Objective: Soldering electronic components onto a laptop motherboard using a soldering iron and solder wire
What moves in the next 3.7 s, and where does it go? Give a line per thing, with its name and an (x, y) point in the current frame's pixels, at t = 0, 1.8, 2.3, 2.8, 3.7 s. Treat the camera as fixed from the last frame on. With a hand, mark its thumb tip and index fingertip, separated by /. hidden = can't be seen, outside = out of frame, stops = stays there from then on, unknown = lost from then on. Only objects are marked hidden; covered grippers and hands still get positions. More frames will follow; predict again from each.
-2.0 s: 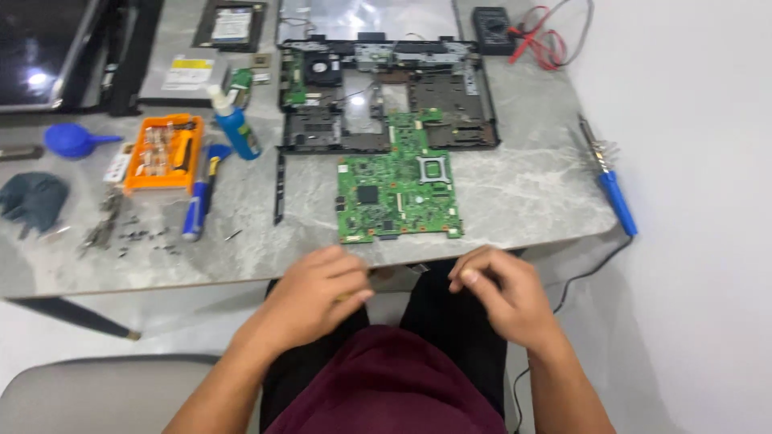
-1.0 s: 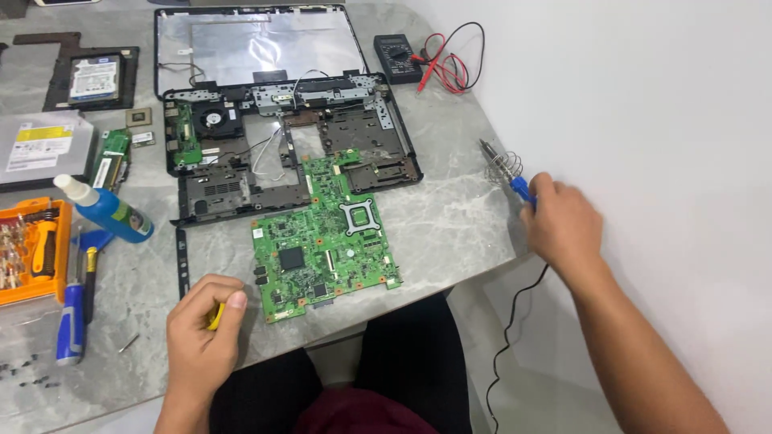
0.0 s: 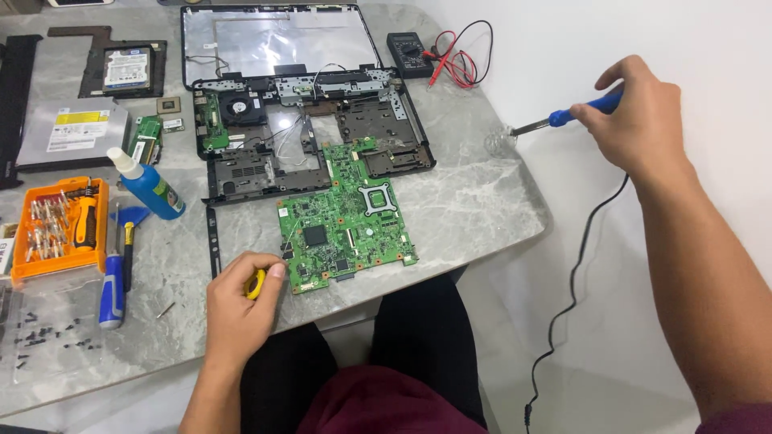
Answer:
blue-handled soldering iron: (564, 116) hidden hidden (487, 230) (487, 275)
yellow spool of solder wire: (256, 285) (224, 269) (207, 193) (221, 210) (241, 216)
left hand: (279, 267)/(283, 273) (257, 251)/(262, 249) (248, 190)/(234, 192) (258, 204)/(254, 206) (277, 212)/(272, 215)

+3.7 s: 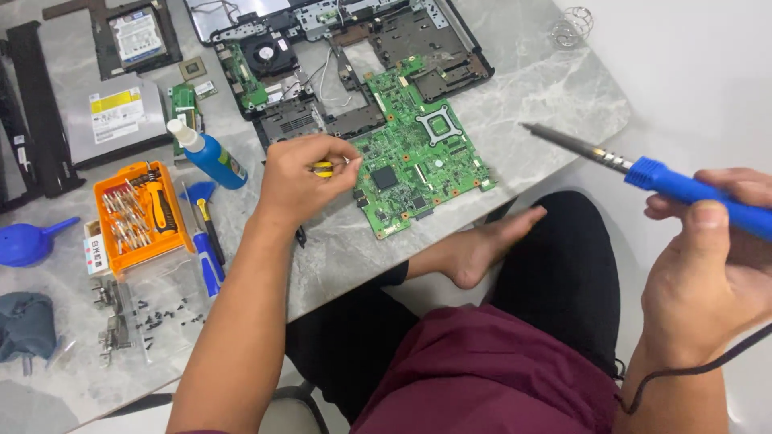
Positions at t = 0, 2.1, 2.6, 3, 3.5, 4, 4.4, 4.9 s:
blue-handled soldering iron: (645, 174) (555, 166) (575, 193) (542, 215) (534, 268) (511, 248) (511, 251) (513, 257)
yellow spool of solder wire: (323, 169) (326, 165) (359, 188) (366, 189) (371, 192) stops
left hand: (357, 158)/(354, 162) (362, 163)/(357, 166) (380, 173)/(381, 185) (390, 171)/(390, 182) (396, 173)/(393, 183) stops
right hand: (710, 204)/(722, 189) (588, 158)/(583, 214) (639, 180)/(630, 198) (580, 210)/(590, 245) (568, 298)/(575, 296) (529, 280)/(537, 254) (534, 294)/(536, 257) (539, 302)/(542, 263)

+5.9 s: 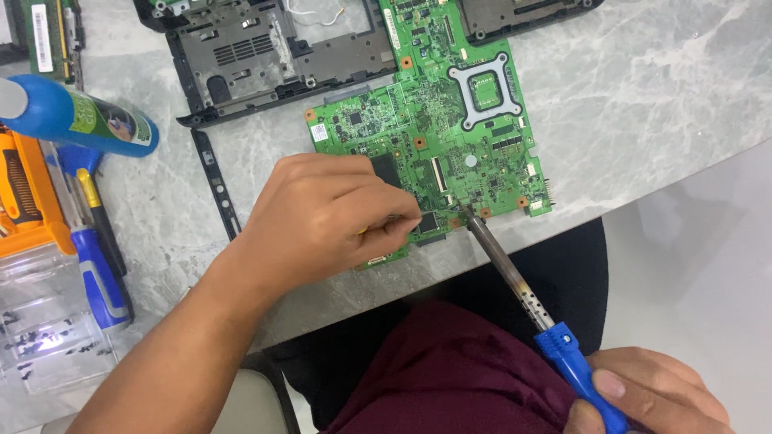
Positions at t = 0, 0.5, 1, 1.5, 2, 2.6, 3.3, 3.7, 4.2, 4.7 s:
blue-handled soldering iron: (551, 333) (551, 332) (550, 332) (551, 332) (546, 334) (537, 331) stops
right hand: (561, 398)/(592, 369) (569, 415)/(593, 363) (556, 395)/(589, 366) (555, 393)/(593, 368) (558, 391)/(582, 376) (544, 392)/(582, 422) (543, 391)/(563, 410) (541, 391)/(558, 409) (537, 388)/(557, 409) (540, 395)/(558, 408)

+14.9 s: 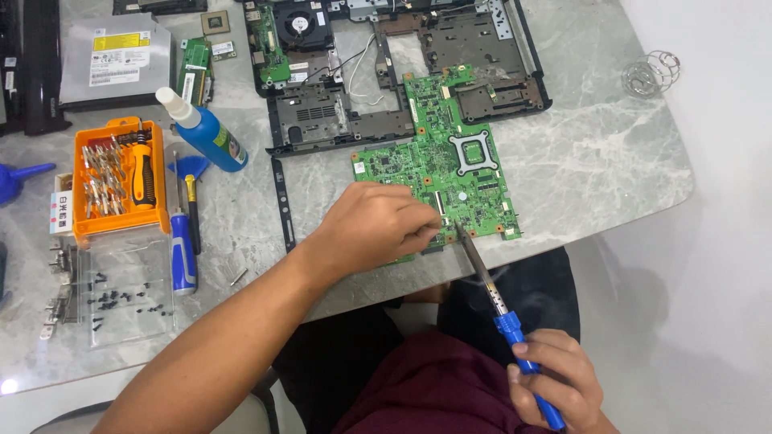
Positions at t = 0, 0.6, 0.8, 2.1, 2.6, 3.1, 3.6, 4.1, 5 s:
blue-handled soldering iron: (505, 319) (504, 320) (504, 321) (569, 324) (545, 347) (534, 327) (520, 329) stops
yellow spool of solder wire: hidden hidden hidden (363, 234) (385, 274) (391, 287) stops
left hand: (417, 214)/(416, 234) (423, 215)/(417, 235) (423, 217)/(418, 234) (406, 222)/(404, 220) (423, 259)/(420, 257) (428, 273)/(425, 272) stops
right hand: (515, 370)/(526, 380) (514, 368)/(524, 379) (515, 369)/(522, 380) (582, 366)/(600, 370) (560, 393)/(570, 392) (544, 369)/(560, 375) (532, 372)/(545, 377) stops

